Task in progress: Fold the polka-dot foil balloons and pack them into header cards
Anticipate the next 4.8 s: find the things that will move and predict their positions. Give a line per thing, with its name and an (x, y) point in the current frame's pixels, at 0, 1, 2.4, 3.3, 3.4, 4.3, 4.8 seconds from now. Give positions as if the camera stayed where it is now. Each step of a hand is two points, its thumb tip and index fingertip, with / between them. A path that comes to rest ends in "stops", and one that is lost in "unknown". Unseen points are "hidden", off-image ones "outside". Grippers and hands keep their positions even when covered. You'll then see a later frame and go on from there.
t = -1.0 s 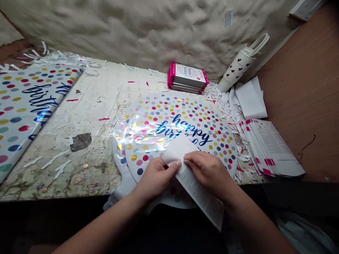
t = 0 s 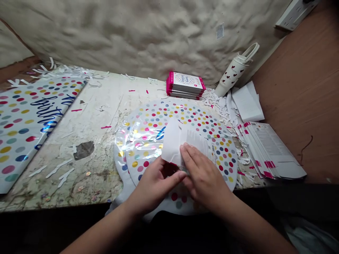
white and pink header card: (185, 147) (174, 149) (176, 151) (180, 146) (178, 144) (184, 146) (185, 138)
left hand: (176, 165)/(174, 157) (166, 167)/(156, 158) (168, 182)/(168, 180) (178, 184)/(173, 191) (177, 171)/(179, 178) (173, 159)/(171, 161) (168, 154)/(166, 161)
right hand: (190, 172)/(186, 148) (181, 174)/(176, 165) (194, 177)/(195, 184) (193, 168)/(181, 157) (189, 165)/(181, 155) (177, 154)/(173, 156) (178, 159)/(176, 163)

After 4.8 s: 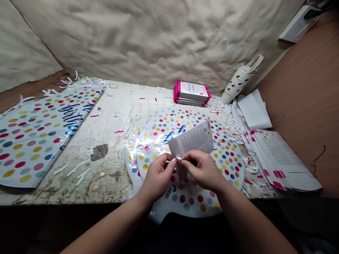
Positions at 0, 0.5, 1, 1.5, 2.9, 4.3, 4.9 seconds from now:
white and pink header card: (193, 143) (213, 153) (194, 87) stops
polka-dot foil balloon: (190, 155) (190, 155) (190, 155) (188, 149) (182, 153) (185, 151) (186, 133)
left hand: (176, 158)/(174, 164) (200, 156)/(203, 137) (193, 93)/(200, 91) (198, 174)/(196, 175) (148, 178)/(166, 173) (151, 174)/(163, 166) (162, 146)/(163, 137)
right hand: (185, 163)/(183, 167) (242, 131)/(233, 127) (242, 152)/(239, 146) (221, 194)/(208, 187) (239, 183)/(227, 165) (234, 189)/(223, 172) (225, 129)/(232, 132)

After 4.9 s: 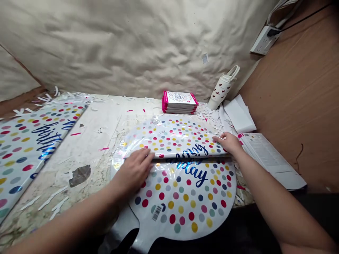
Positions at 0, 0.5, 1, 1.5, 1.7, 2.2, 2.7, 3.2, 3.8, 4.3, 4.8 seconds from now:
polka-dot foil balloon: (177, 143) (174, 144) (173, 144) (158, 141) (156, 140) (167, 120) (162, 177) (170, 184) (170, 172) (167, 164) (172, 162)
left hand: (151, 162)/(152, 151) (157, 174)/(156, 157) (193, 174)/(182, 150) (152, 185)/(156, 184) (129, 164)/(134, 161) (142, 180)/(142, 159) (114, 144)/(115, 135) (184, 176)/(187, 160) (164, 179)/(176, 168) (167, 186)/(172, 167) (175, 197)/(179, 171)
right hand: (214, 136)/(221, 138) (207, 164)/(207, 150) (218, 140)/(224, 133) (149, 168)/(139, 155) (150, 165)/(144, 153) (181, 124)/(178, 122) (187, 193)/(176, 192) (198, 203)/(187, 201) (199, 171)/(199, 180) (194, 156)/(195, 164) (185, 178)/(192, 156)

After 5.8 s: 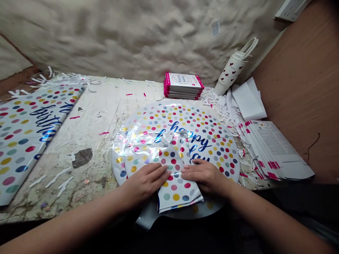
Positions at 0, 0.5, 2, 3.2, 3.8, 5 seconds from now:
polka-dot foil balloon: (176, 176) (171, 152) hidden (210, 165) hidden hidden
white and pink header card: hidden hidden (180, 162) (171, 186) (178, 181) (184, 179)
left hand: (159, 181)/(172, 175) (169, 150)/(161, 156) unknown
right hand: (190, 181)/(181, 177) (179, 149)/(175, 144) (184, 182)/(173, 174) (213, 164)/(207, 157) (197, 153)/(200, 154) (178, 165)/(173, 164)

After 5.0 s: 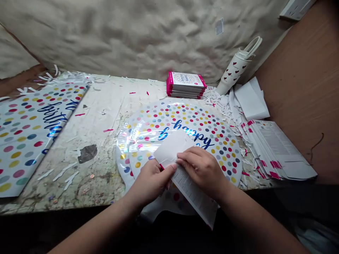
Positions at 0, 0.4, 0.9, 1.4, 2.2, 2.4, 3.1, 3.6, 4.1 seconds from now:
white and pink header card: (186, 175) (192, 184) (195, 193) (185, 172) (168, 154) (168, 152) (168, 140) (168, 144) (175, 155)
left hand: (179, 165)/(171, 183) (182, 169)/(176, 186) (183, 172)/(180, 190) (175, 166)/(174, 181) (155, 190)/(164, 182) (161, 185)/(166, 182) (155, 165)/(150, 171) (159, 157)/(161, 160) (162, 155)/(163, 161)
right hand: (181, 161)/(176, 160) (186, 161)/(180, 164) (189, 166)/(183, 169) (223, 150)/(222, 138) (188, 190)/(178, 180) (185, 184)/(179, 180) (179, 162)/(170, 152) (175, 170)/(170, 162) (197, 186)/(195, 188)

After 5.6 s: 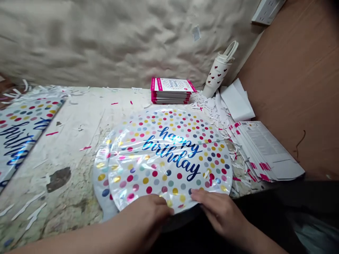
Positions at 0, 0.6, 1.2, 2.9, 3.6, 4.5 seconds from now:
polka-dot foil balloon: (171, 155) (171, 159) (172, 162) (170, 152) (169, 135) (164, 138)
left hand: (165, 227)/(175, 231) (172, 204)/(168, 207) (144, 218)/(146, 224) (124, 195)/(140, 177) (141, 163)/(143, 148) (183, 172)/(173, 147)
right hand: (205, 204)/(191, 197) (223, 202)/(219, 200) (164, 243)/(166, 219) (226, 197)/(209, 176) (205, 124)/(209, 124) (205, 148)/(214, 137)

